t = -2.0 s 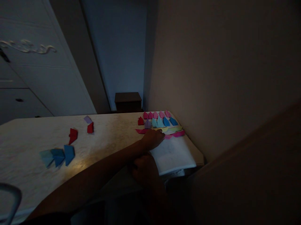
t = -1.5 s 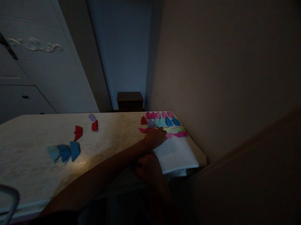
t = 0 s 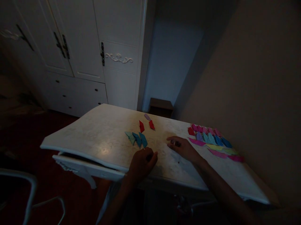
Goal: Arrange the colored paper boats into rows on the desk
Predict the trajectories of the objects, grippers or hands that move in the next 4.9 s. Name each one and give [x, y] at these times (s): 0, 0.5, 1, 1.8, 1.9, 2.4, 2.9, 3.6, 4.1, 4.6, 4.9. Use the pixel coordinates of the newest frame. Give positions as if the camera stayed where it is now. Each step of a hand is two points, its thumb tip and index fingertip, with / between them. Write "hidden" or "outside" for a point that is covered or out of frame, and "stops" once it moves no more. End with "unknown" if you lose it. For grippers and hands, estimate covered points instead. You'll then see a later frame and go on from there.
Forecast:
lavender paper boat: [147, 117] [147, 116] [146, 113] [186, 148] [190, 151] [195, 147] [196, 146] [200, 147] stops
left hand: [155, 153]/[151, 161] [154, 151]/[150, 160] [153, 149]/[149, 158] [154, 149]/[146, 158] [154, 149]/[146, 158] [154, 149]/[147, 158] [153, 150]/[146, 159] [156, 150]/[148, 159] [140, 142]/[135, 145] [134, 141]/[132, 134] [126, 141]/[127, 130]
right hand: [168, 143]/[166, 141] [147, 118]/[149, 118] [146, 114]/[147, 113] [193, 151]/[188, 145] [198, 155]/[191, 149] [201, 154]/[197, 147] [198, 154]/[196, 147] [207, 156]/[199, 155] [197, 162]/[198, 171] [198, 164]/[195, 169] [198, 163]/[195, 168]

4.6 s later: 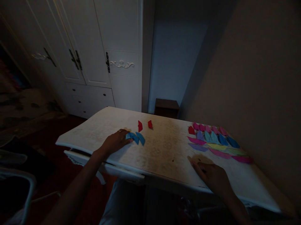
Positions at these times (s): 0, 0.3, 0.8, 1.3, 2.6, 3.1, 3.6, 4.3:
light blue paper boat: [127, 136] [123, 135] [123, 132] [128, 127] [244, 165] [253, 168] [253, 168] [247, 168]
left hand: [131, 140]/[131, 133] [124, 139]/[125, 129] [121, 136]/[122, 131] [123, 132]/[123, 128] [235, 163]/[234, 165] [241, 168]/[238, 167] [244, 166]/[237, 165] [162, 152]/[163, 155]
right hand: [193, 163]/[193, 168] [193, 163]/[193, 168] [193, 163]/[193, 167] [193, 162]/[194, 169] [192, 163]/[190, 161] unknown

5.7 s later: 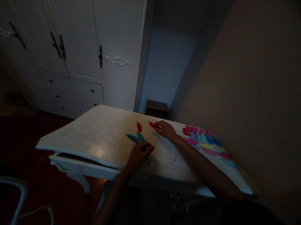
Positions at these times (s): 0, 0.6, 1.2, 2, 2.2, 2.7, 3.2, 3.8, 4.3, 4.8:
red paper boat: [154, 126] [204, 155] [212, 158] stops
red paper boat: [139, 127] [139, 127] [139, 127] [139, 127] [139, 127] [145, 126] [181, 142] [199, 154] stops
right hand: [155, 129]/[154, 126] [213, 159]/[206, 153] [213, 164]/[208, 158] [191, 158]/[195, 169] [187, 159]/[189, 168] [189, 160]/[192, 170] [189, 161]/[191, 172] [194, 164]/[195, 175] [199, 161]/[203, 174] [195, 160]/[199, 172]

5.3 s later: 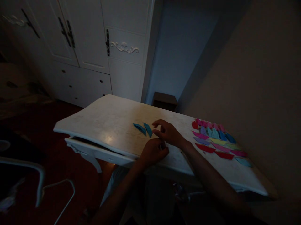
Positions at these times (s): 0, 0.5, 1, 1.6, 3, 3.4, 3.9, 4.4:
blue paper boat: [140, 128] [138, 127] [138, 130] [135, 126] [231, 163] [236, 164] [239, 164] [239, 164]
left hand: [166, 148]/[165, 151] [167, 148]/[165, 150] [167, 146]/[166, 149] [166, 145]/[165, 148] [168, 144]/[162, 145] [169, 144]/[163, 145] [165, 140]/[159, 144] [155, 130]/[145, 122]
right hand: [155, 132]/[152, 127] [138, 131]/[132, 123] [136, 128]/[132, 123] [139, 128]/[135, 127] [250, 178]/[235, 162] [238, 173]/[232, 165] [208, 160]/[203, 161] [187, 154]/[184, 158]

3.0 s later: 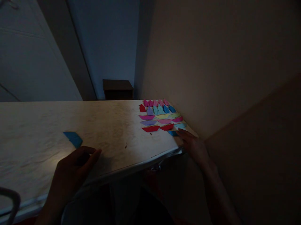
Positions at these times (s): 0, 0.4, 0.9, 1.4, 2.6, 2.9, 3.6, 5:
blue paper boat: [73, 139] [73, 139] [73, 139] [73, 138] [161, 136] stops
left hand: [100, 152]/[97, 155] [100, 152]/[96, 155] [93, 150]/[90, 157] [85, 137]/[67, 133] [158, 142]/[162, 134] [160, 141]/[162, 135] [158, 137]/[156, 136] [83, 150]/[71, 165]
right hand: [185, 139]/[175, 131] [177, 140]/[174, 134] [150, 144]/[148, 146] [129, 149]/[131, 153] [128, 156]/[127, 150] [127, 153]/[125, 144] [128, 153]/[126, 147] [129, 148]/[138, 156]

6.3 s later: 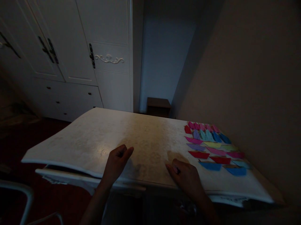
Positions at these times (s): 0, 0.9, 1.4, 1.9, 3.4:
left hand: [133, 148]/[122, 159] [132, 148]/[123, 159] [132, 147]/[123, 159] [132, 147]/[122, 158] [168, 149]/[161, 156]
right hand: [167, 163]/[176, 175] [168, 164]/[176, 175] [168, 164]/[176, 174] [168, 164]/[176, 174] [182, 163]/[191, 170]

